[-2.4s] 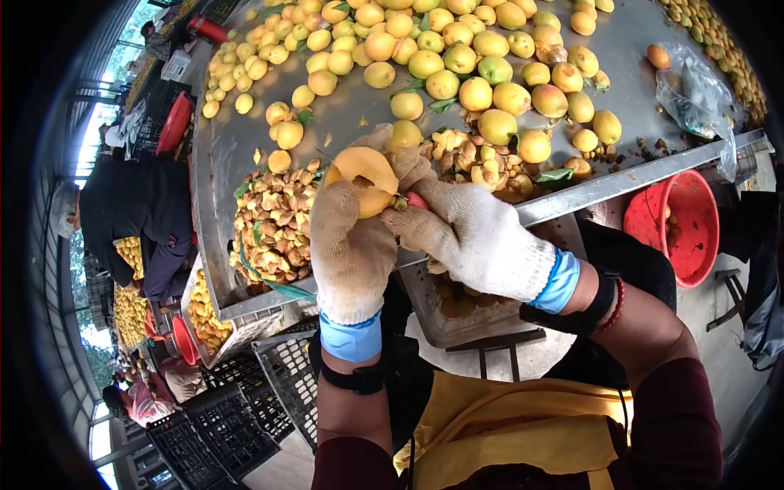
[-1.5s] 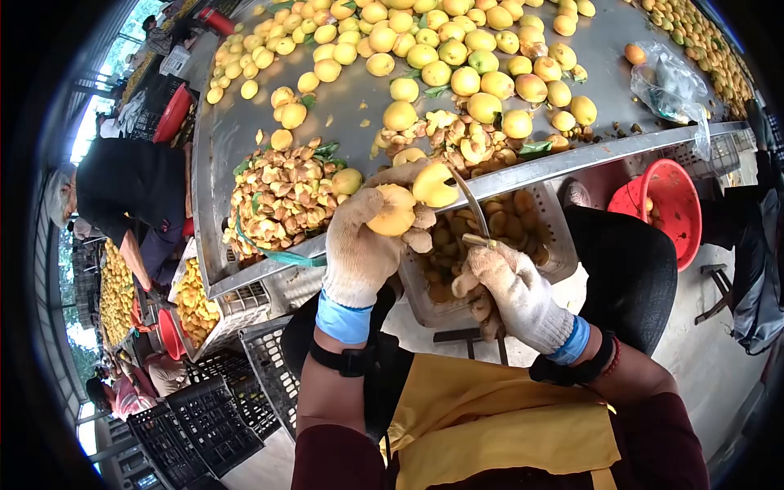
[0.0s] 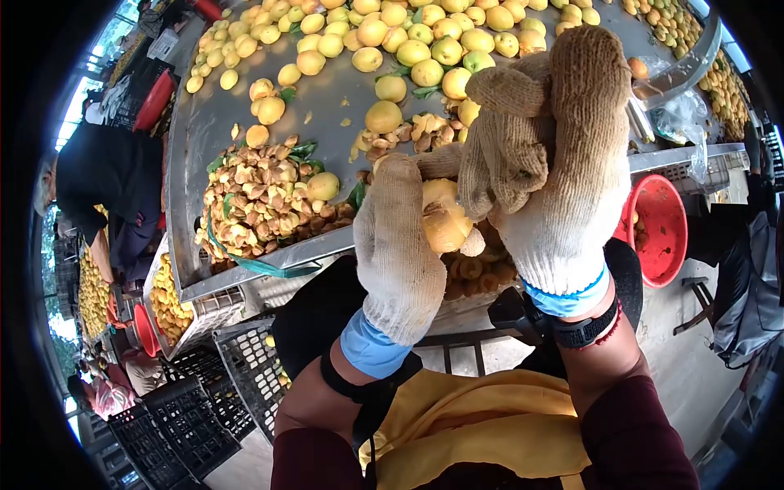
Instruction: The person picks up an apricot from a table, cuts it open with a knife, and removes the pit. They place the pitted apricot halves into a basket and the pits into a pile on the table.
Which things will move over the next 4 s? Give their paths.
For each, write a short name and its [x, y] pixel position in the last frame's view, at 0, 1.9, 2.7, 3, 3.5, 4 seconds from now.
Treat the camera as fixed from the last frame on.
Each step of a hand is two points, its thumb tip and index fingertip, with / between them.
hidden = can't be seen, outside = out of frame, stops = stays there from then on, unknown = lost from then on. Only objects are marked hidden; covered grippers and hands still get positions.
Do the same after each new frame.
red-handled curved knife: [637, 100] [563, 32] [542, 19] [530, 48] [503, 41] [440, 69]
yellow-orange apricot: [443, 216] [448, 186] [437, 151] [442, 163] [409, 129] [343, 121]
left hand: [397, 175]/[422, 152] [451, 146]/[439, 125] [406, 96]/[436, 113] [414, 130]/[413, 116] [370, 89]/[403, 102] [343, 95]/[330, 83]
right hand: [627, 84]/[533, 76] [525, 35]/[481, 38] [581, 38]/[530, 47] [497, 27]/[456, 50] [476, 20]/[418, 49] [399, 81]/[400, 100]

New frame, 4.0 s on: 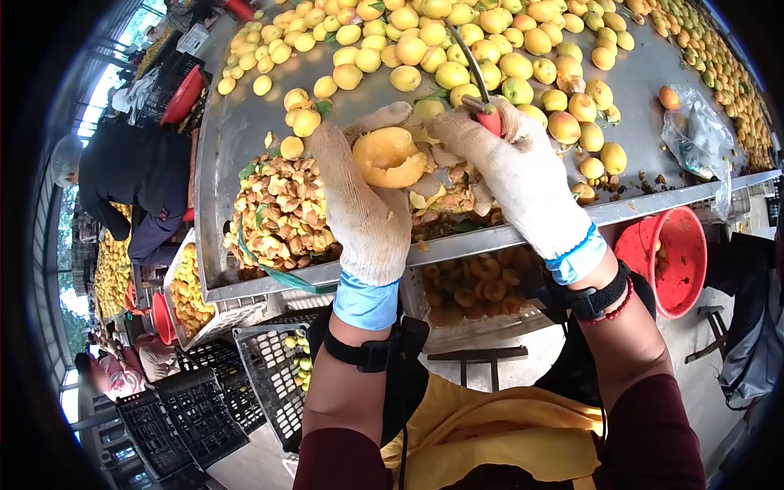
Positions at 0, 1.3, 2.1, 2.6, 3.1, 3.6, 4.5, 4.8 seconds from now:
red-handled curved knife: [486, 111] [671, 159] [514, 218] [484, 238] [490, 221] [471, 234] [487, 232] [476, 250]
yellow apricot: hidden [555, 151] [415, 195] [421, 198] [377, 183] [394, 186] [395, 207] [387, 225]
left hand: [390, 133]/[374, 115] [557, 173]/[559, 118] [388, 215]/[415, 121] [384, 200]/[429, 150] [325, 185]/[393, 139] [345, 184]/[401, 144] [403, 240]/[382, 139] [386, 269]/[387, 147]
right hand: [447, 123]/[444, 139] [679, 117]/[644, 129] [504, 239]/[488, 257] [460, 265]/[459, 248] [466, 244]/[487, 235] [443, 258]/[438, 214] [466, 253]/[459, 226] [457, 277]/[469, 255]

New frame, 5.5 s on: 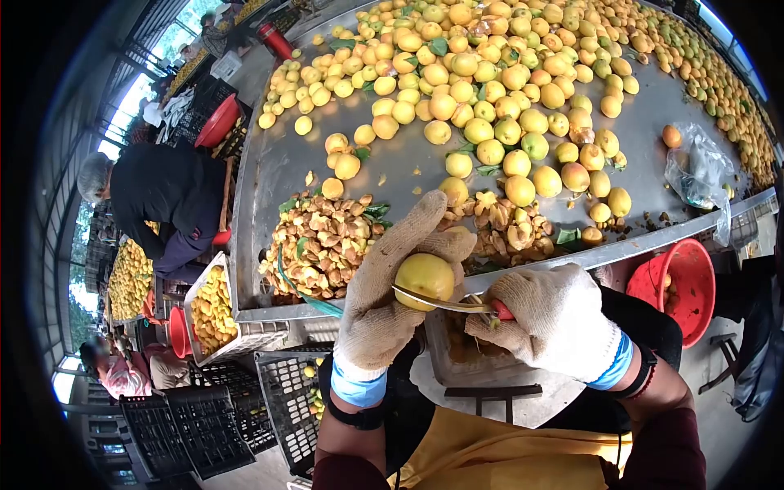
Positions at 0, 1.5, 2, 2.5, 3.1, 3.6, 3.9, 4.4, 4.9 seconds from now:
red-handled curved knife: [494, 310] [499, 294] [475, 288] [467, 263] [473, 247] [473, 253] [467, 253] [473, 262] [478, 252]
yellow apricot: [424, 282] [437, 261] [431, 253] [434, 238] [438, 222] [445, 220] [440, 223] [446, 224] [444, 213]
left hand: [440, 306]/[431, 204] [438, 282]/[439, 207] [416, 257]/[453, 204] [406, 235]/[449, 204] [412, 218]/[444, 187] [456, 235]/[452, 189] [415, 216]/[458, 200] [455, 220]/[463, 193] [451, 211]/[466, 201]
right hand: [472, 332]/[500, 302] [482, 319]/[473, 325] [458, 309]/[466, 274] [451, 280]/[474, 260] [453, 273]/[473, 263] [457, 274]/[470, 274] [452, 270]/[473, 268] [453, 277]/[471, 283] [461, 272]/[470, 285]

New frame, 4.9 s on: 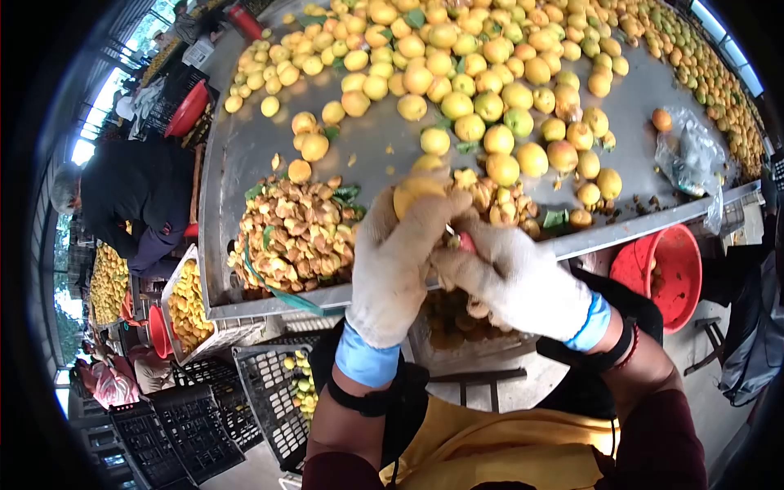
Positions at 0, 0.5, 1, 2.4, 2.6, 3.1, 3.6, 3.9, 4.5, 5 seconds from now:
red-handled curved knife: [459, 240] [455, 245] [457, 224] [477, 197] [470, 199] [474, 187] [510, 162] [562, 176] [568, 165] [517, 195]
yellow apricot: [419, 196] [421, 204] [415, 190] [448, 192] [441, 192] [437, 186] [437, 211] [470, 226] [484, 228] [501, 229]
left hand: [427, 193]/[444, 182] [390, 176]/[432, 174] [421, 181]/[431, 167] [444, 180]/[437, 166] [443, 181]/[441, 180] [425, 183]/[435, 168] [426, 206]/[453, 181] [468, 215]/[480, 188] [485, 226]/[483, 193] [488, 224]/[489, 195]
right hand: [441, 264]/[450, 277] [434, 266]/[447, 275] [446, 236]/[449, 201] [465, 211]/[469, 171] [454, 216]/[449, 163] [459, 213]/[444, 215] [497, 191]/[479, 184] [616, 78]/[562, 93] [579, 83]/[548, 94] [567, 133]/[545, 151]

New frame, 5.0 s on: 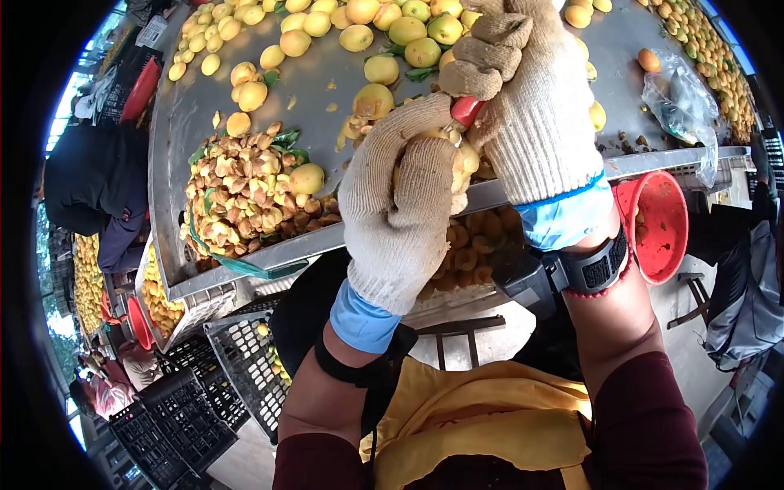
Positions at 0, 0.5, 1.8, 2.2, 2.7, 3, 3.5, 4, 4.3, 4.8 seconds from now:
red-handled curved knife: [472, 107] [467, 84] [640, 66] [637, 88] [523, 152] [466, 177] [478, 164] [394, 196] [449, 181] [414, 205]
yellow apricot: [453, 153] [451, 129] [476, 258] hidden hidden hidden hidden hidden hidden hidden
greenish-yellow apricot: [462, 93] [462, 93] [462, 93] [473, 87] [424, 107] [357, 122] [378, 158] [374, 124] [302, 134] [335, 145]
left hand: [436, 148]/[435, 111] [409, 110]/[433, 91] [415, 169]/[427, 153] [489, 106]/[457, 70] [439, 136]/[391, 45] [377, 167]/[332, 66] [411, 207]/[350, 73] [344, 137]/[356, 68] [240, 148]/[302, 69] [333, 154]/[316, 88]
right hand: [538, 27]/[508, 47] [476, 39]/[465, 9] [644, 29]/[623, 19] [641, 50]/[610, 50] [508, 186]/[467, 172] [443, 209]/[425, 190] [429, 202]/[426, 199] [441, 186]/[394, 214] [398, 215]/[382, 199] [375, 237]/[389, 198]

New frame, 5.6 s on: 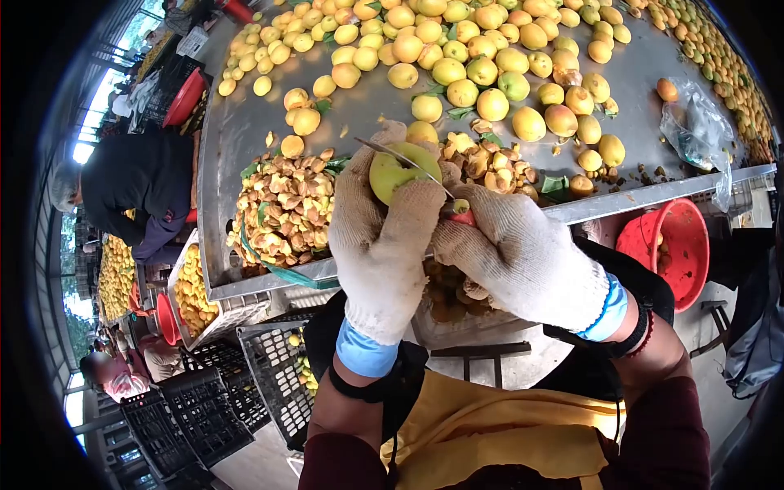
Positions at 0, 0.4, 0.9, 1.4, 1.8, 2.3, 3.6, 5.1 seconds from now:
red-handled curved knife: [459, 208] [461, 216] [458, 201] [478, 186] [469, 185] [469, 192] [462, 207] [654, 101]
greenish-yellow apricot: [404, 173] [405, 173] [413, 162] [433, 157] [426, 150] [430, 158] [405, 164] [501, 229]
left hand: [422, 178]/[395, 133] [394, 166]/[415, 146] [371, 153]/[423, 132] [415, 152]/[435, 130] [416, 160]/[430, 136] [434, 155]/[433, 125] [372, 151]/[413, 127] [486, 194]/[488, 167]
right hand: [440, 243]/[453, 234] [443, 239]/[455, 213] [448, 220]/[456, 196] [454, 217]/[464, 220] [450, 215]/[473, 215] [455, 218]/[471, 204] [448, 228]/[455, 247] [601, 78]/[563, 77]

